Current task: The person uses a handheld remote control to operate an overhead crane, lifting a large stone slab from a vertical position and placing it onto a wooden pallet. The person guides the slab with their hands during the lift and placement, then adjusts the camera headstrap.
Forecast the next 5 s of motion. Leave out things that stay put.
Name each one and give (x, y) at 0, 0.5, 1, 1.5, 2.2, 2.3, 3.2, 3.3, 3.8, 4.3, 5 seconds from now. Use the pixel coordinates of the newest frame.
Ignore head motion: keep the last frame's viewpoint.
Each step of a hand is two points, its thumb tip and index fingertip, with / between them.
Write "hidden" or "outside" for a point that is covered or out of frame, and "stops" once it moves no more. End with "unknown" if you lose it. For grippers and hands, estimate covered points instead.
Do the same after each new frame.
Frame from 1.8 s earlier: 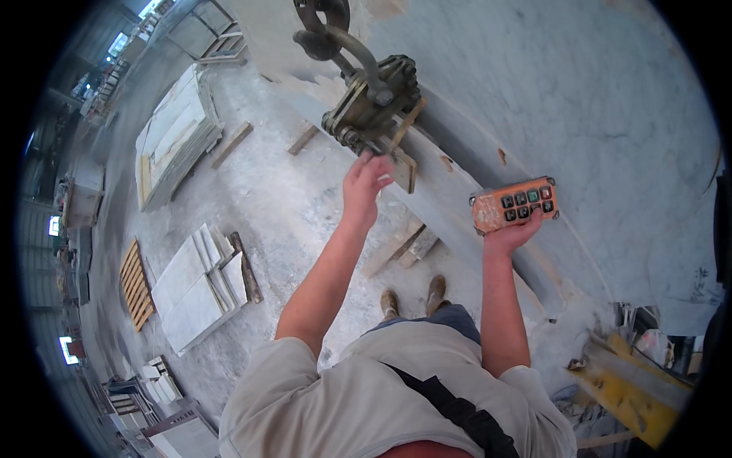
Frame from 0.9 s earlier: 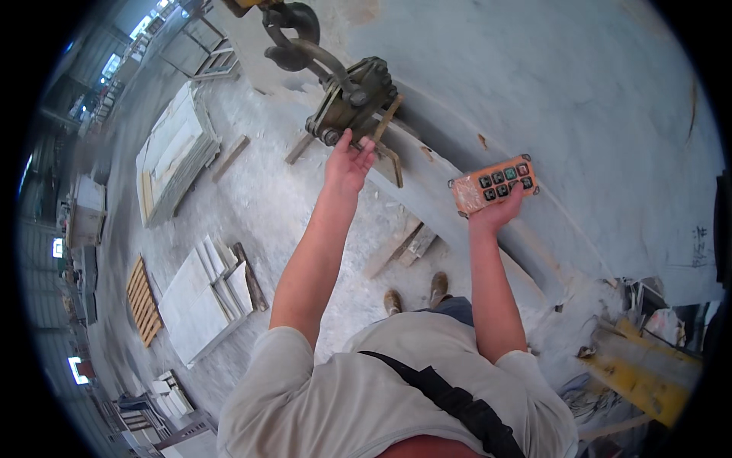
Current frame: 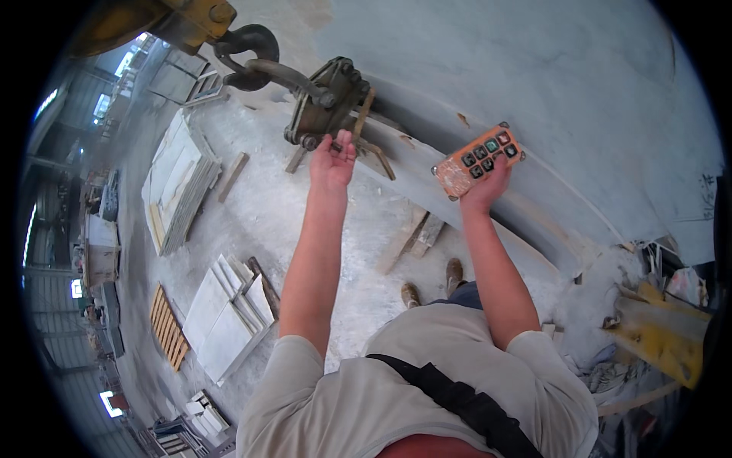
orange crane remote control: (478, 161) (477, 160) (480, 159) (483, 161) (482, 159) (488, 158) (488, 163) (495, 166) (485, 284) (455, 314) (459, 314)
large grey stone slab: (403, 183) (403, 183) (403, 183) (403, 183) (403, 183) (403, 183) (386, 161) (372, 159) (349, 159) (385, 164) (359, 154)
metal slab lifting clamp: (331, 105) (328, 107) (331, 100) (326, 102) (318, 95) (321, 92) (337, 93) (338, 99) (321, 86) (333, 64) (368, 79)
crane hook with yellow block: (246, 55) (246, 57) (242, 60) (269, 41) (275, 10) outside hidden hidden hidden hidden hidden
left hand: (324, 137)/(332, 134) (321, 128)/(335, 133) (327, 111)/(339, 107) (334, 108)/(344, 108) (330, 110)/(343, 113) (337, 111)/(351, 118) (429, 145)/(424, 134) (428, 145)/(422, 135) (425, 153)/(420, 141) (431, 120)/(427, 107) (472, 111)/(462, 95)
right hand: (502, 157)/(501, 149) (502, 155)/(500, 146) (505, 157)/(503, 147) (512, 154)/(502, 139) (514, 153)/(507, 136) (518, 153)/(510, 134) (521, 157)/(516, 139) (529, 165)/(524, 146) (508, 309)/(521, 288) (477, 336)/(486, 321) (483, 330)/(492, 314)

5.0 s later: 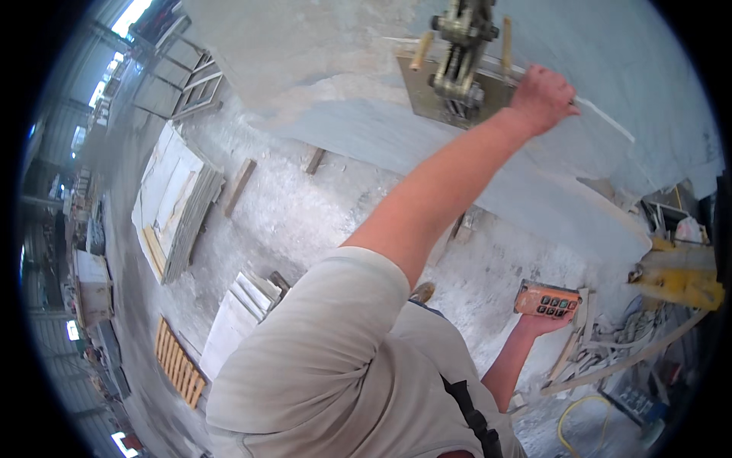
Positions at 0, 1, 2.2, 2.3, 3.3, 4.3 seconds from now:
orange crane remote control: (547, 301) (468, 296) (377, 245) (378, 243) (325, 290) (271, 293)
large grey stone slab: (429, 149) (461, 170) (429, 147) (428, 147) (420, 151) (430, 186)
metal slab lifting clamp: (460, 66) (545, 71) (575, 84) (577, 84) (524, 83) (544, 111)
left hand: (575, 115)/(566, 99) (357, 303)/(358, 293) (266, 201)/(260, 190) (264, 183)/(258, 170) (289, 128)/(288, 124) (304, 147)/(304, 141)
right hand: (572, 311)/(574, 296) (490, 275)/(481, 270) (378, 235)/(379, 234) (381, 232)/(382, 232) (331, 293)/(335, 290) (275, 297)/(282, 296)

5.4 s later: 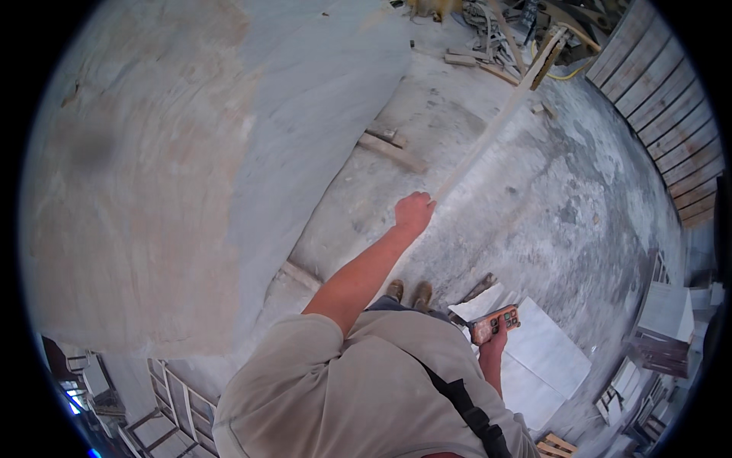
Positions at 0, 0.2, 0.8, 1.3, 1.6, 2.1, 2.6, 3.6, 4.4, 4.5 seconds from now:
orange crane remote control: (494, 324) (492, 323) (508, 320) (519, 330) (526, 319) (551, 278) (566, 274) (592, 227) (609, 243) (612, 246)
large grey stone slab: (494, 129) (503, 128) (531, 138) (560, 148) (570, 141) (588, 124) (606, 135) (626, 137) (641, 152) (644, 158)
metal slab lifting clamp: (563, 40) (570, 41) (591, 83) (621, 90) (630, 91) (642, 86) hidden hidden (668, 140) (671, 142)
left hand: (435, 205)/(426, 205) (440, 201)/(432, 201) (467, 175)/(455, 172) (498, 157)/(485, 150) (516, 146)/(503, 141) (536, 132)/(527, 127) (556, 140)/(549, 138) (584, 140)/(579, 137) (643, 123)/(638, 113) (654, 127)/(649, 118)
right hand: (502, 319)/(499, 315) (499, 318)/(496, 314) (516, 316)/(516, 315) (526, 328)/(525, 328) (532, 318)/(531, 319) (558, 277)/(555, 278) (573, 267)/(566, 266) (597, 224)/(594, 224) (613, 243)/(611, 245) (614, 246)/(612, 247)

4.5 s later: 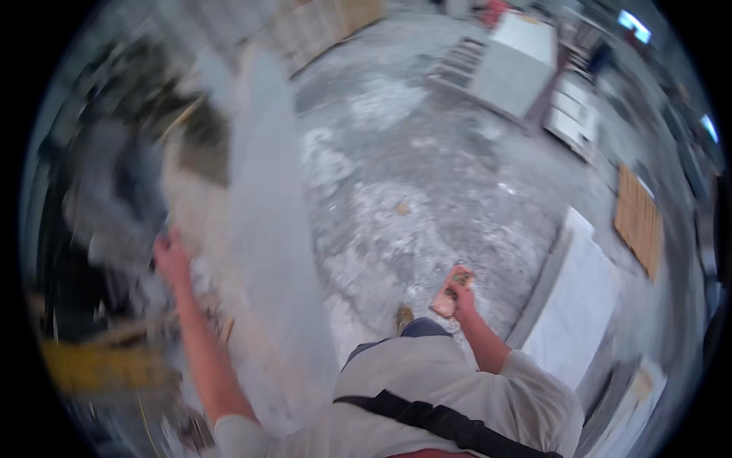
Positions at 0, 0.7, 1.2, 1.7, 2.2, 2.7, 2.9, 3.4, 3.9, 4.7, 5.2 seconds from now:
orange crane remote control: (452, 291) (449, 255) (413, 226) (398, 186) (370, 147) (320, 120) (313, 109) (313, 106) (321, 113) (334, 119) (355, 117)
large grey stone slab: (261, 235) (278, 114) (257, 98) (218, 142) (200, 141) (200, 133) (202, 136) (200, 130) (192, 122) (205, 102) (233, 80)
metal slab lifting clamp: (189, 126) hidden hidden (178, 94) (178, 98) (168, 92) (169, 90) (165, 88) (163, 77) (182, 55) (209, 32)
left hand: (175, 232)/(166, 239) (181, 146)/(177, 158) (198, 119)/(195, 128) (158, 147)/(155, 158) (153, 132)/(151, 143) (148, 131)/(145, 140) (147, 125)/(143, 135) (145, 124)/(143, 129) (151, 113)/(149, 122) (169, 91)/(167, 99) (195, 64)/(192, 72)
right hand: (452, 284)/(452, 283) (452, 246)/(454, 249) (415, 219)/(420, 221) (400, 177)/(403, 179) (369, 138)/(371, 142) (328, 108)/(325, 110) (321, 99)/(315, 102) (317, 100)/(315, 104) (325, 107)/(324, 109) (339, 114)/(338, 116) (361, 113)/(360, 114)

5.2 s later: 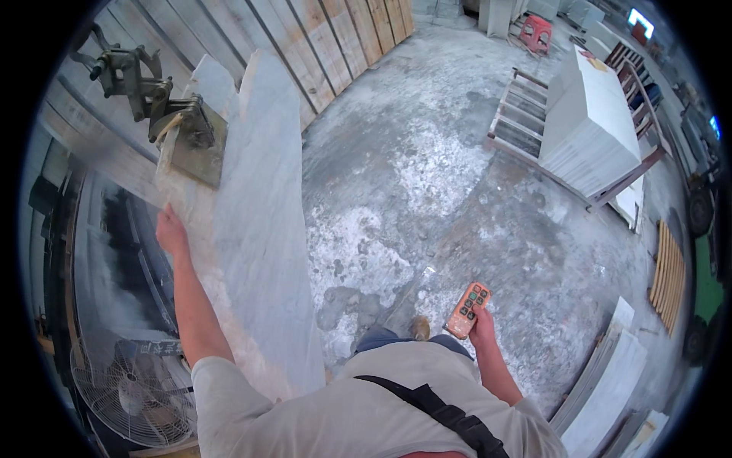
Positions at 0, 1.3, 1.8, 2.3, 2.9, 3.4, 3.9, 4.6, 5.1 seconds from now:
orange crane remote control: (467, 310) (467, 221) (465, 160) (464, 132) (448, 99) (440, 87) (442, 79) (436, 71) (435, 67)
large grey stone slab: (249, 223) (328, 89) (349, 64) (358, 45) (368, 25) (374, 20) (392, 10) (402, 3) (406, 3)
metal slab lifting clamp: (177, 120) (313, 11) (336, 4) (357, 5) (376, 3) hidden hidden outside outside
left hand: (169, 204)/(169, 215) (280, 52)/(275, 61) (297, 33)/(288, 43) (313, 20)/(303, 29) (336, 6)/(328, 11) outside outside outside outside
right hand: (476, 307)/(473, 302) (474, 217)/(471, 214) (472, 157)/(468, 157) (469, 128)/(466, 129) (451, 95)/(448, 96) (444, 82)/(441, 85) (441, 76)/(442, 77) (435, 68)/(438, 70) (433, 64)/(437, 66)

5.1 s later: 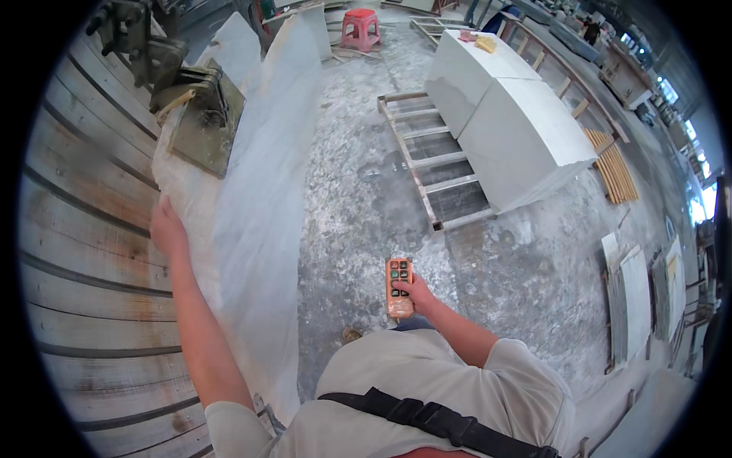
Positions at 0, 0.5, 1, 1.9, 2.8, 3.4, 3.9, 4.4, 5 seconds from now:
orange crane remote control: (399, 287) (401, 286) (396, 285) (383, 295) (340, 249) (311, 259) (307, 255) (313, 255) (318, 259)
large grey stone slab: (257, 195) (222, 227) (203, 259) (173, 297) (149, 299) (129, 300) (132, 302) (144, 317) (150, 333)
metal slab lifting clamp: (194, 101) (164, 129) (135, 166) (113, 221) (86, 251) (82, 262) (83, 268) hidden hidden
left hand: (166, 199)/(166, 210) (144, 230)/(144, 244) (123, 273)/(125, 289) (96, 312)/(93, 318) (83, 324)/(81, 328) (79, 321)/(76, 325) (77, 324)/(73, 328) (87, 329)/(79, 335) (104, 329)/(99, 332)
right hand: (394, 285)/(395, 276) (397, 284)/(397, 276) (393, 282)/(391, 273) (380, 290)/(379, 282) (337, 245)/(337, 238) (309, 254)/(309, 248) (305, 243)/(303, 243) (312, 237)/(309, 243) (315, 240)/(312, 245)

